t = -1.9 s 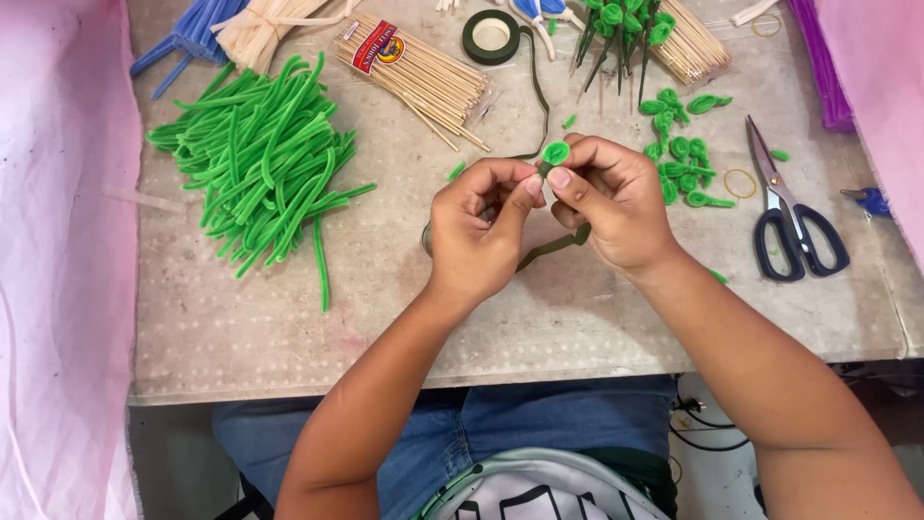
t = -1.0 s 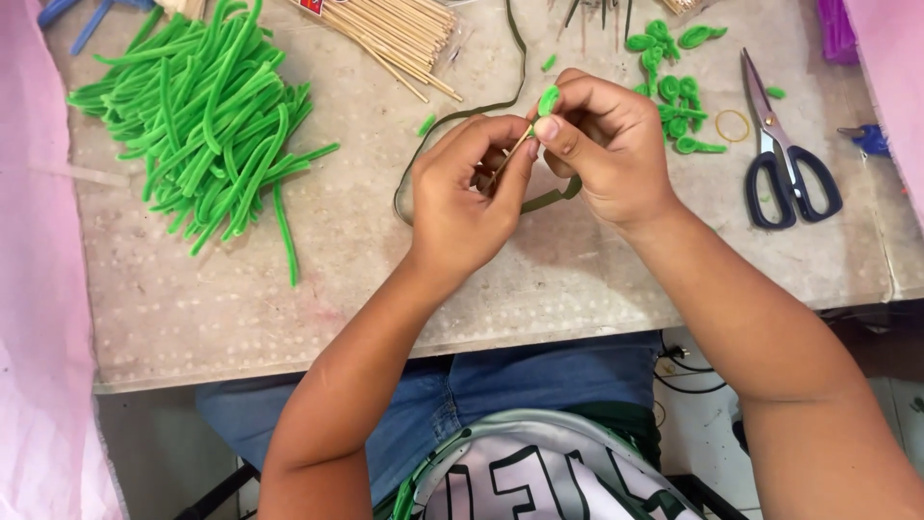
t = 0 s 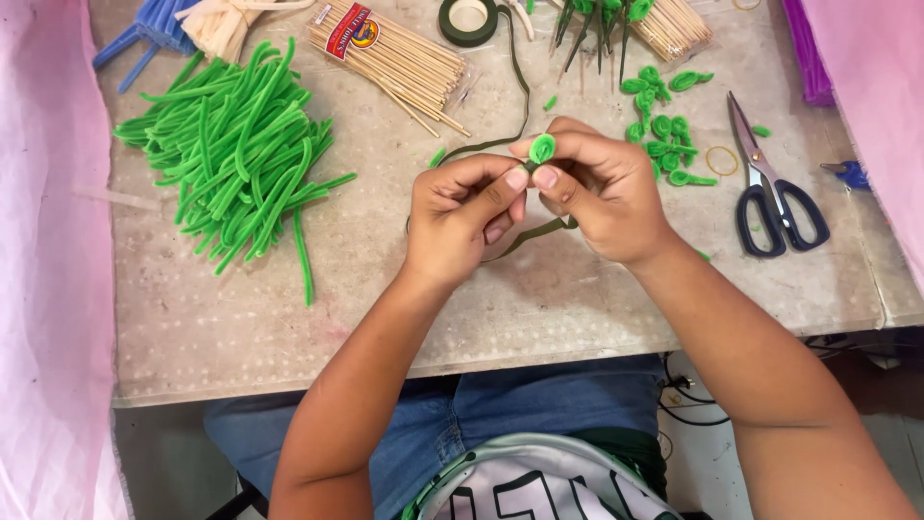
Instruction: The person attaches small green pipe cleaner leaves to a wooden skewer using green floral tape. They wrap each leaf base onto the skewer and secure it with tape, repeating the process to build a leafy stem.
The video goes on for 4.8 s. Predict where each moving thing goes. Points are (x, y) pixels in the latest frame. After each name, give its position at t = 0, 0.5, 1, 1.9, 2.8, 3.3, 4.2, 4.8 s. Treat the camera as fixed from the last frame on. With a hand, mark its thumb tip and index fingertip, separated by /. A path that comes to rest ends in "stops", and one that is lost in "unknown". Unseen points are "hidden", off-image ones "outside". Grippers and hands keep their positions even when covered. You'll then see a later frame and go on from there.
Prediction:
green pipe cleaner leaf: (541, 149) (558, 139) (556, 147) (563, 137) (524, 185) (487, 178) (502, 176) (491, 168)
wooden skewer: (502, 207) (498, 205) (489, 214) (487, 202) (467, 197) (430, 185) (444, 191) (432, 185)
left hand: (520, 172)/(532, 182) (530, 174)/(528, 155) (532, 165)/(546, 175) (525, 164)/(534, 167) (520, 190)/(517, 176) (502, 183)/(491, 159) (512, 184)/(509, 175) (498, 175)/(493, 166)
right hand: (535, 167)/(523, 159) (544, 153)/(550, 165) (538, 157)/(557, 171) (546, 153)/(543, 158) (527, 199)/(527, 210) (522, 188)/(519, 194) (527, 178)/(534, 176) (518, 204)/(518, 201)

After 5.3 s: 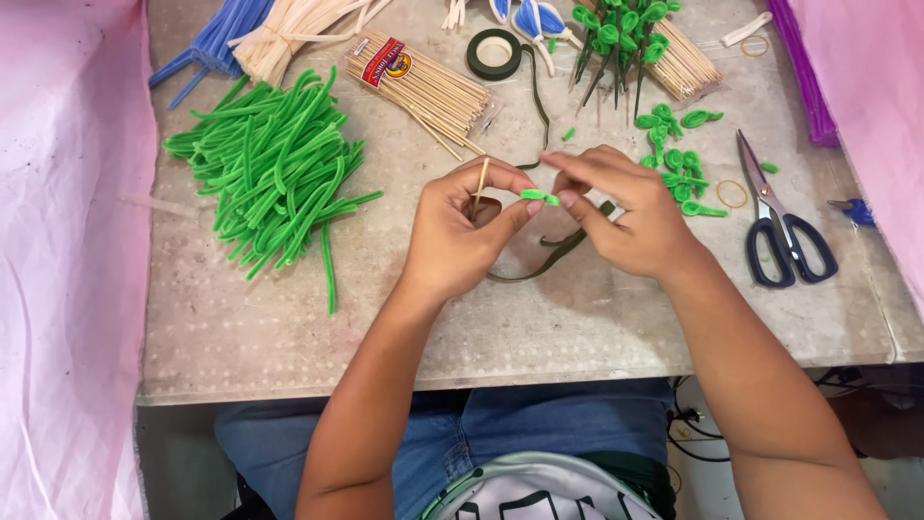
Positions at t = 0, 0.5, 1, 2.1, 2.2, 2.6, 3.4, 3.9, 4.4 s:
green pipe cleaner leaf: (536, 195) (575, 191) (581, 181) (583, 190) (583, 200) (581, 184) (584, 184) (583, 182) (577, 177)
wooden skewer: (475, 209) (515, 215) (531, 232) hidden hidden (530, 226) (495, 230) (484, 230) (481, 230)
left hand: (536, 204)/(535, 188) (558, 206)/(565, 197) (562, 202)/(570, 229) (561, 204)/(582, 237) (560, 203)/(584, 239) (558, 202)/(579, 233) (567, 212)/(562, 177) (555, 199)/(558, 177) (556, 192)/(552, 169)
right hand: (555, 192)/(543, 163) (582, 190)/(585, 183) (586, 179)/(590, 172) (579, 195)/(571, 186) (578, 200)/(572, 192) (572, 200)/(567, 188) (578, 184)/(572, 184) (576, 183)/(578, 187) (576, 182)/(577, 200)

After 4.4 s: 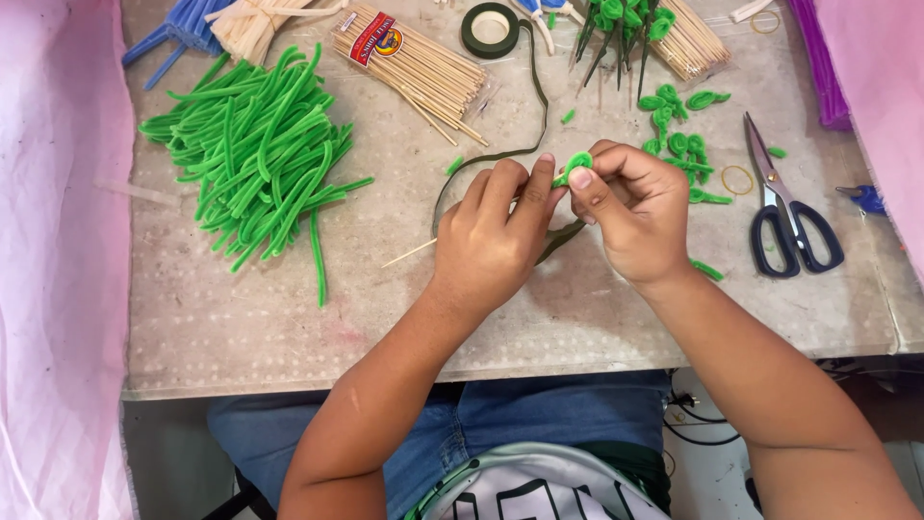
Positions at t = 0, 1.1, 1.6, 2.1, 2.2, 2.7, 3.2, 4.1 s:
green pipe cleaner leaf: (576, 165) (566, 183) (569, 180) (574, 178) (575, 178) (559, 164) (559, 161) (551, 169)
wooden skewer: (474, 222) (479, 226) (483, 226) (495, 222) (493, 223) (484, 218) (454, 220) (439, 215)
dark green floral tape: (560, 237) (562, 249) (560, 255) (555, 254) (557, 254) (572, 262) (563, 266) (567, 248)
left hand: (554, 182)/(549, 158) (540, 194)/(551, 186) (543, 191)/(556, 194) (549, 190)/(555, 177) (550, 189)/(558, 181) (540, 174)/(549, 178) (537, 169)/(536, 192) (525, 173)/(526, 186)
right hand: (575, 170)/(575, 189) (567, 178)/(570, 169) (555, 194)/(555, 188) (558, 191)/(555, 188) (561, 190)/(556, 187) (563, 184)/(557, 191) (548, 174)/(550, 186) (568, 177)/(558, 176)

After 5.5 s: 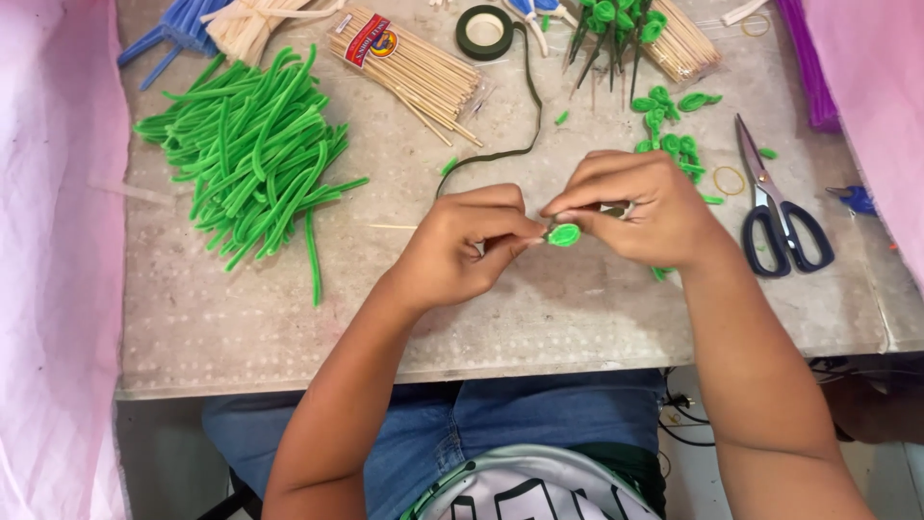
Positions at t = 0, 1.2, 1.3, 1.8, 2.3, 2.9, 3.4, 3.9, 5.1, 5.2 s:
green pipe cleaner leaf: (563, 234) (555, 162) (554, 160) (562, 206) (560, 171) (567, 156) (562, 159) (547, 143) (569, 174) (566, 170)
wooden skewer: (463, 230) (444, 214) (445, 212) (478, 263) (499, 229) (501, 208) (502, 223) (495, 208) (509, 224) (508, 223)
dark green floral tape: (505, 156) (549, 251) (549, 251) (557, 246) (555, 244) (552, 259) (554, 247) (547, 252) (559, 242) (558, 241)
left hand: (540, 230)/(544, 247) (525, 169)/(527, 180) (524, 173)/(529, 180) (523, 203)/(538, 237) (533, 192)/(541, 224) (532, 184)/(551, 187) (533, 188)/(540, 184) (523, 170)/(531, 169) (544, 198)/(545, 193) (544, 192)/(545, 188)
right hand: (552, 211)/(546, 214) (540, 170)/(549, 203) (538, 171)/(549, 202) (542, 215)/(539, 220) (548, 180)/(550, 201) (548, 174)/(535, 173) (535, 177)/(535, 166) (538, 171)/(536, 176) (551, 182)/(543, 178) (549, 179)/(540, 173)

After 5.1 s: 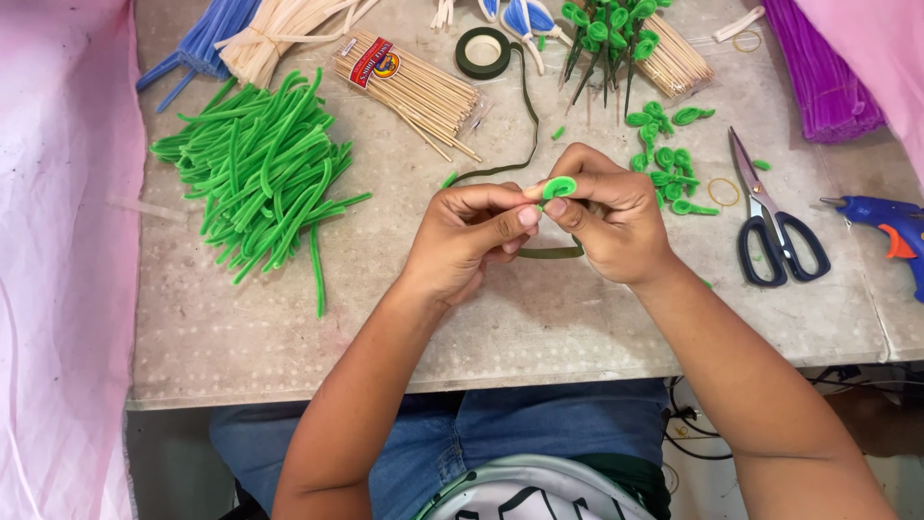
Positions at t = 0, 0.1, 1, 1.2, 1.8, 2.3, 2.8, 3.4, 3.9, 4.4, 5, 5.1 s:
green pipe cleaner leaf: (559, 188) (556, 184) (586, 147) (586, 134) (594, 152) (588, 139) (587, 136) (569, 141) (564, 145) (564, 148) (566, 140) (566, 140)
wooden skewer: (502, 235) (501, 235) (499, 213) (521, 208) (517, 212) (512, 208) (512, 212) (518, 215) stops
left hand: (535, 211)/(537, 206) (535, 205)/(537, 201) (544, 192)/(544, 158) (533, 194)/(556, 193) (538, 194)/(551, 188) (537, 185)/(545, 177) (538, 190)/(539, 181) (544, 185)/(546, 189) (548, 180)/(554, 188) (537, 190)/(538, 204) (535, 190)/(546, 188) (536, 191)/(546, 188)
right hand: (542, 195)/(534, 192) (540, 193)/(531, 187) (558, 169)/(551, 169) (566, 163)/(550, 166) (565, 164)/(546, 155) (561, 159)/(551, 162) (558, 166)/(549, 167) (552, 170)/(538, 170) (549, 174)/(534, 176) (548, 177)/(534, 179) (550, 172)/(552, 176) (547, 172)/(554, 173)

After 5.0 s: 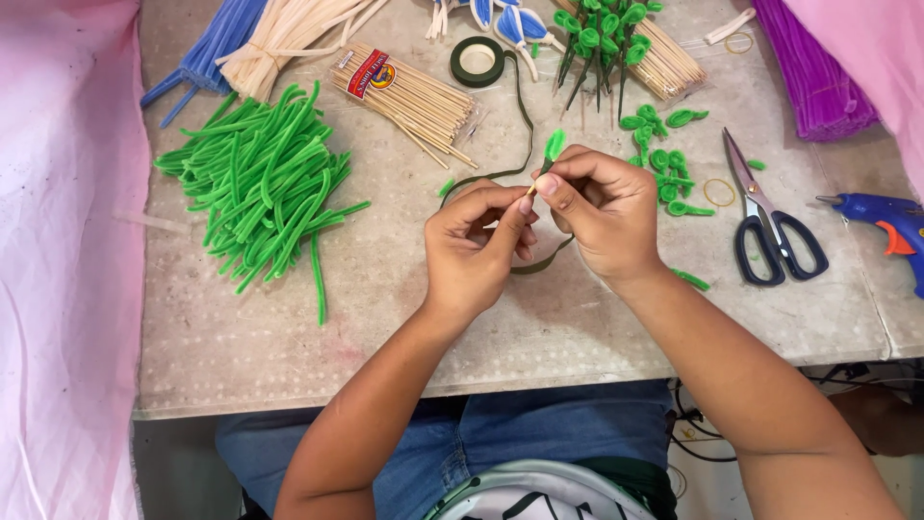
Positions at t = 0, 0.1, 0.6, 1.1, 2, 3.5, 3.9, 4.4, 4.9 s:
green pipe cleaner leaf: (554, 146) (555, 146) (570, 159) (568, 164) (578, 149) (533, 120) (539, 121) (552, 134) (520, 122)
dark green floral tape: (552, 257) (549, 259) (548, 263) (550, 256) (549, 261) (547, 222) (552, 222) (556, 222) (532, 228)
green pipe cleaner leaf: hidden hidden hidden hidden hidden (584, 192) (558, 199) (564, 195) (546, 186)
right hand: (540, 177)/(542, 182) (538, 178)/(544, 178) (545, 182)/(534, 189) (540, 186)/(528, 184) (551, 181)/(542, 180) (583, 191)/(582, 187) (557, 206)/(561, 185) (559, 190)/(559, 191) (542, 187)/(544, 181)

